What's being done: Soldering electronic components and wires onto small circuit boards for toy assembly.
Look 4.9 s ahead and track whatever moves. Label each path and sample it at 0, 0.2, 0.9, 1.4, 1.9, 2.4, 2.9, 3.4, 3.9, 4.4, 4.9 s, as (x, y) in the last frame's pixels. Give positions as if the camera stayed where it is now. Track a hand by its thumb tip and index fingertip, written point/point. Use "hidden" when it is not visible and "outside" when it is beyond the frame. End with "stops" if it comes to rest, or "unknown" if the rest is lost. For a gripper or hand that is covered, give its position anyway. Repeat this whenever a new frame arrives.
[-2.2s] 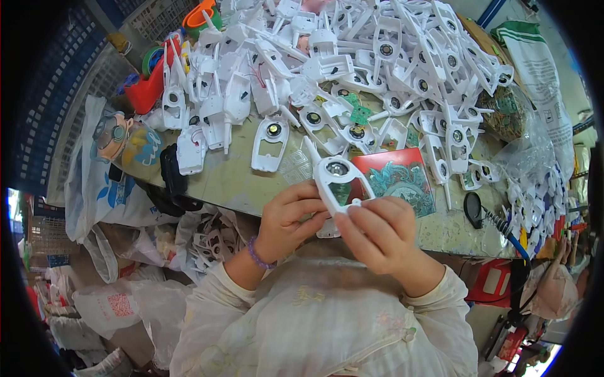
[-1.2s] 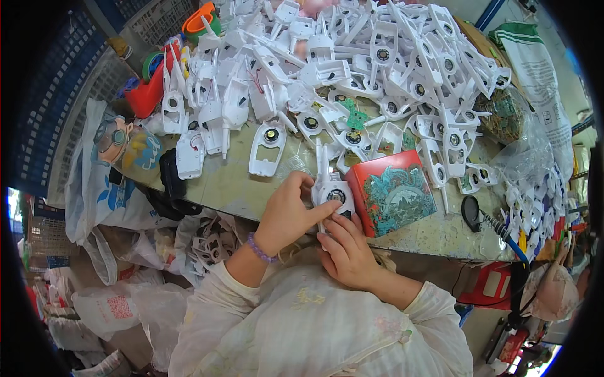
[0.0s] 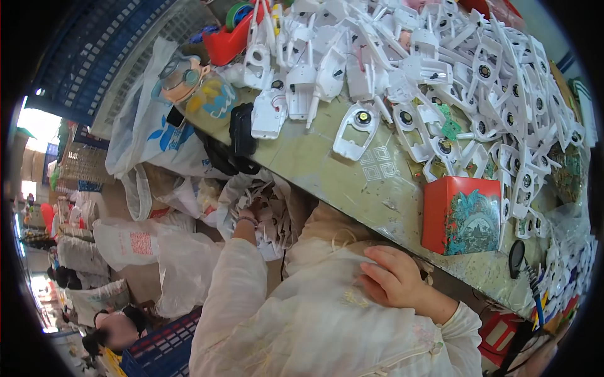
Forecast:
white toy back shell with wires: (361, 77) (361, 77) (368, 82) (354, 86) (390, 157) (378, 192) (378, 189) (411, 211) (404, 242) (415, 241) (440, 234)
white toy front shell with speaker: (442, 153) (442, 153) (442, 153) (442, 153) (442, 153) (435, 150) (479, 164) (472, 217) (468, 221) (472, 222) (489, 200)
small green circuit board: (448, 123) (448, 123) (448, 123) (448, 123) (448, 123) (453, 134) (458, 147) (448, 205) (444, 202) (442, 199) (457, 216)
left hand: (256, 215)/(256, 202) (268, 200)/(261, 190) (364, 70)/(352, 69) (329, 55)/(332, 57) (359, 125)/(365, 124) (353, 160)/(363, 160) (383, 163)/(389, 156) (427, 213)/(421, 186) (436, 215)/(428, 202) (437, 201)/(431, 211) (447, 230)/(451, 202)
right hand: (363, 276)/(365, 266) (368, 270)/(370, 259) (368, 276)/(368, 264) (374, 277)/(375, 267) (495, 171)/(496, 163) (427, 144)/(436, 138) (494, 183)/(494, 172) (483, 229)/(486, 219) (481, 234)/(482, 221) (456, 258)/(470, 247) (482, 235)/(492, 224)

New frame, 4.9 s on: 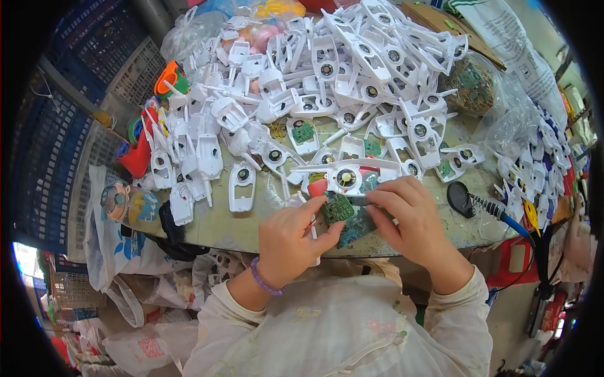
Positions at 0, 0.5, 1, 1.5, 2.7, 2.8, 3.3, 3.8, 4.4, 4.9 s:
white toy back shell with wires: (311, 236) (311, 243) (315, 252) (314, 251) (346, 250) (345, 250) (342, 251) stops
white toy front shell with speaker: (359, 177) (325, 180) stops
small green circuit board: (338, 209) (354, 217) (345, 206) (356, 211) (357, 212) (356, 212) stops
blue and black soldering iron: (505, 218) (505, 218) (505, 218) (505, 218) (505, 218) (505, 218) (505, 218) (533, 241) (448, 239) (440, 236)
left hand: (336, 225)/(324, 202) (315, 235)/(306, 215) (307, 240)/(310, 232) (321, 253)/(326, 244) (344, 234)/(351, 225) (342, 235)/(351, 225) (340, 237)/(350, 227) (340, 237)/(350, 228) (330, 242)/(346, 229) (331, 241)/(345, 230)
right hand: (374, 209)/(373, 195) (368, 222)/(370, 208) (334, 230)/(337, 217) (341, 249)/(352, 235) (374, 224)/(370, 192) (387, 222)/(387, 193) (498, 235)/(510, 232) (548, 253)/(548, 255) (466, 286)/(451, 272) (455, 281)/(444, 269)

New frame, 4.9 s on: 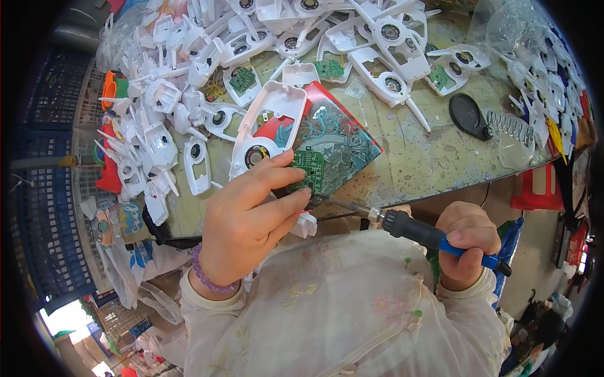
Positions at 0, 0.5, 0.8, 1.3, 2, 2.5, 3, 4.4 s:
white toy back shell with wires: (303, 224) (304, 224) (304, 225) (304, 225) (305, 223) (303, 225) (290, 230) (301, 222)
blue and black soldering iron: (422, 233) (422, 233) (420, 245) (417, 250) (450, 146) (326, 149) (327, 148) (336, 137)
left hand: (291, 210)/(302, 195) (292, 211)/(303, 194) (293, 211)/(303, 196) (292, 211)/(302, 196) (295, 210)/(304, 193) (297, 213)/(304, 192) (284, 214)/(271, 197) (293, 202)/(300, 190)
right hand: (469, 259)/(453, 236) (471, 264)/(451, 238) (452, 279)/(446, 253) (446, 286)/(441, 261) (444, 235)/(466, 166) (319, 221)/(315, 189) (323, 224)/(321, 188) (325, 208)/(327, 175)

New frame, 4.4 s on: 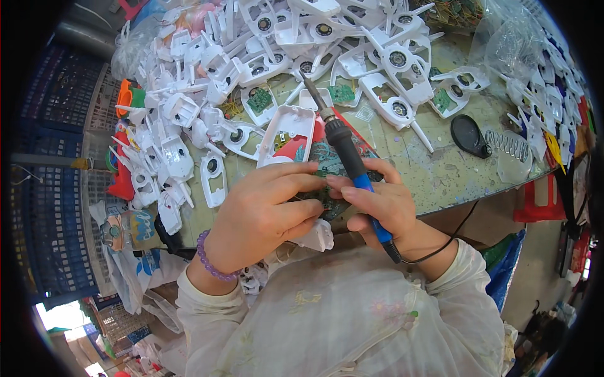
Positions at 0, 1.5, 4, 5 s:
blue and black soldering iron: (351, 160) (368, 156) (426, 238) (539, 158)
right hand: (337, 223)/(341, 193) (368, 244)/(375, 188) (471, 265)/(453, 245) (559, 151)/(546, 156)

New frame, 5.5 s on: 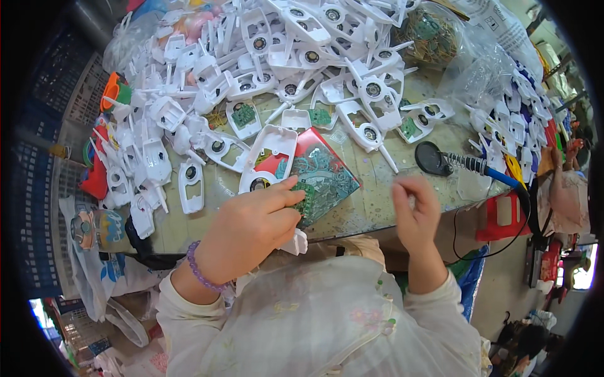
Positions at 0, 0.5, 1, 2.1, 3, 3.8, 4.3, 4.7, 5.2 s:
white toy back shell with wires: (294, 241) (267, 243) (221, 239) (210, 230) hidden hidden hidden hidden hidden
white toy front shell with speaker: (268, 163) (239, 162) (199, 221) (214, 231) hidden hidden hidden hidden hidden
small green circuit board: (303, 198) (273, 203) hidden (216, 235) hidden hidden hidden hidden hidden
white toy back shell with wires: (167, 113) (167, 113) (167, 113) (167, 113) (167, 113) (168, 113) (144, 135) (204, 265) (223, 272)
left hand: (290, 224)/(292, 219) (259, 232)/(256, 225) (225, 246)/(218, 239) (234, 243)/(205, 211) (203, 292)/(196, 291) (169, 134)/(172, 123) (162, 162)/(148, 160) (218, 310)/(195, 290) (233, 254)/(227, 238)
right hand: (395, 185)/(397, 183) (240, 139)/(236, 127) (237, 230)/(215, 215) (253, 289)/(234, 282) (270, 285)/(253, 282) (280, 286)/(260, 281) (267, 265)/(248, 252) (240, 244)/(211, 227) (227, 258)/(210, 248)

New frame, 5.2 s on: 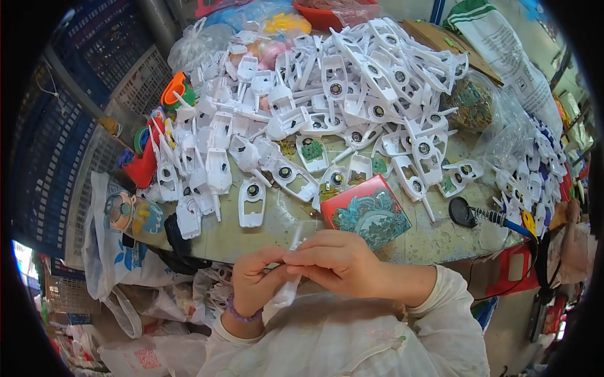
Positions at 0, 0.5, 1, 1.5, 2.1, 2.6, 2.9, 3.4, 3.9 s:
white toy back shell with wires: (288, 281) (279, 282) (283, 274) (285, 275) (294, 281) (314, 275) (318, 272) (323, 273) (332, 273)
white toy front shell with speaker: (466, 171) (466, 171) (474, 169) (473, 127) (374, 197) (361, 195) stops
small green circuit board: hidden hidden hidden hidden (388, 247) (391, 242) (385, 245) (356, 238) (356, 235)
left hand: (292, 269)/(291, 253) (288, 259)/(286, 251) (291, 254)/(291, 247) (294, 256)/(294, 249) (303, 264)/(305, 257) (320, 264)/(322, 254) (322, 264)/(324, 255) (330, 262)/(332, 253) (335, 264)/(337, 254)
right hand: (297, 269)/(288, 257) (322, 253)/(326, 245) (451, 162)/(451, 162) (478, 140)/(475, 133) (419, 222)/(415, 216) (408, 240)/(421, 229) (381, 257)/(390, 249) (368, 239)/(363, 225) (350, 262)/(356, 251)

